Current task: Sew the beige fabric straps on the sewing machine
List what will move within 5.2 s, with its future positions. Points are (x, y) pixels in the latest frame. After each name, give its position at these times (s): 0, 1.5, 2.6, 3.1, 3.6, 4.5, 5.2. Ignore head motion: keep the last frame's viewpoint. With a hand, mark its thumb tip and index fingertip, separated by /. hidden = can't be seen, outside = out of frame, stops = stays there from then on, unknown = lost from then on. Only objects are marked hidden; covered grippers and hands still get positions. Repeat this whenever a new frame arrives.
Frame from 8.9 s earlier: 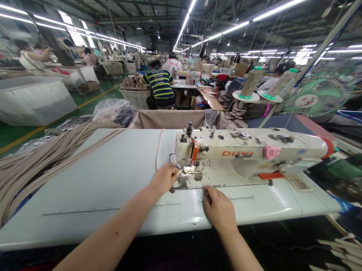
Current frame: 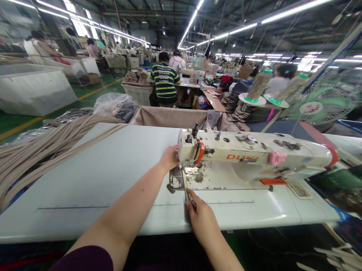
metal thread snips: (192, 201) (169, 190) (186, 205) (186, 203) (186, 204) (149, 201) (146, 226)
beige fabric strap: (179, 142) (144, 152) (137, 163) (111, 161) (93, 149) (135, 196) (132, 210)
beige fabric strap: (186, 191) (185, 182) (185, 182) (185, 181) (185, 181) (185, 195) (185, 195)
left hand: (183, 156)/(185, 151) (151, 176)/(149, 175) (135, 203)/(143, 197) (95, 198)/(112, 177) (71, 184)/(89, 158) (106, 255)/(111, 256) (138, 211)/(142, 193)
right hand: (189, 201)/(186, 188) (168, 181)/(163, 189) (191, 203)/(185, 185) (189, 201)/(186, 184) (189, 203)/(186, 184) (126, 203)/(134, 206) (133, 227)/(134, 235)

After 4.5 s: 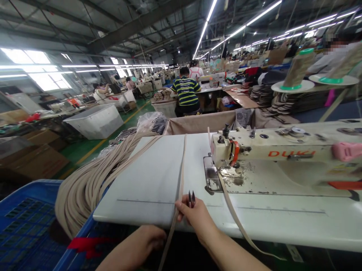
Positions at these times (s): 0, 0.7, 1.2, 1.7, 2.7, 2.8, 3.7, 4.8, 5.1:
metal thread snips: (192, 200) (193, 222) (200, 207) (203, 208) (206, 203) (208, 202) (208, 202) (207, 211) (201, 213)
beige fabric strap: (180, 194) (181, 204) (189, 204) (190, 204) (192, 205) (192, 206) (192, 206) (190, 210) (189, 210)
left hand: (164, 243)/(167, 246) (184, 207)/(184, 193) (193, 219)/(192, 198) (196, 224)/(194, 201) (196, 227)/(191, 199) (195, 222)/(195, 206) (193, 218)/(197, 214) (193, 217)/(193, 213) (193, 216)/(191, 211)
right hand: (174, 199)/(179, 204) (182, 222)/(183, 229) (185, 207)/(191, 210) (189, 205)/(193, 212) (191, 203)/(193, 207) (192, 203)/(193, 207) (192, 202)/(193, 207) (203, 210)/(200, 205) (202, 214)/(199, 206)

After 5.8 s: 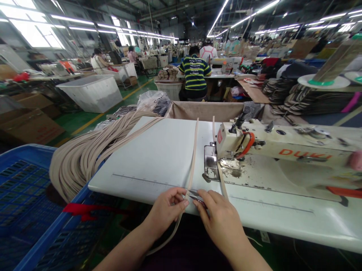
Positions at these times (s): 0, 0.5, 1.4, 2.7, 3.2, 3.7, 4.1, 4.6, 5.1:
left hand: (191, 200)/(188, 194) (189, 196)/(189, 195) (191, 200)/(191, 198) (191, 202)/(190, 202) (186, 199)/(188, 196) (187, 206)/(191, 195) (186, 208)/(191, 195) (187, 208)/(191, 195) (186, 200)/(190, 196)
right hand: (198, 199)/(197, 193) (197, 201)/(196, 193) (197, 201)/(194, 197) (196, 200)/(199, 207) (199, 198)/(199, 199) stops

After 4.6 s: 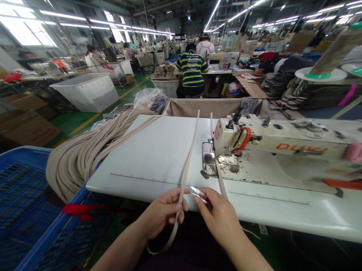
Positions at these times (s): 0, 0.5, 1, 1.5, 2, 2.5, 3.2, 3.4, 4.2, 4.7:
left hand: (185, 205)/(190, 192) (184, 197)/(188, 193) (188, 201)/(186, 194) (187, 200)/(187, 191) stops
right hand: (198, 196)/(198, 196) (198, 196)/(197, 196) (197, 198)/(198, 196) (197, 198)/(198, 198) (197, 198)/(198, 198) (197, 199)/(198, 198) (197, 201)/(197, 199) (197, 198)/(197, 200) (194, 196)/(195, 206) (199, 197)/(200, 198)

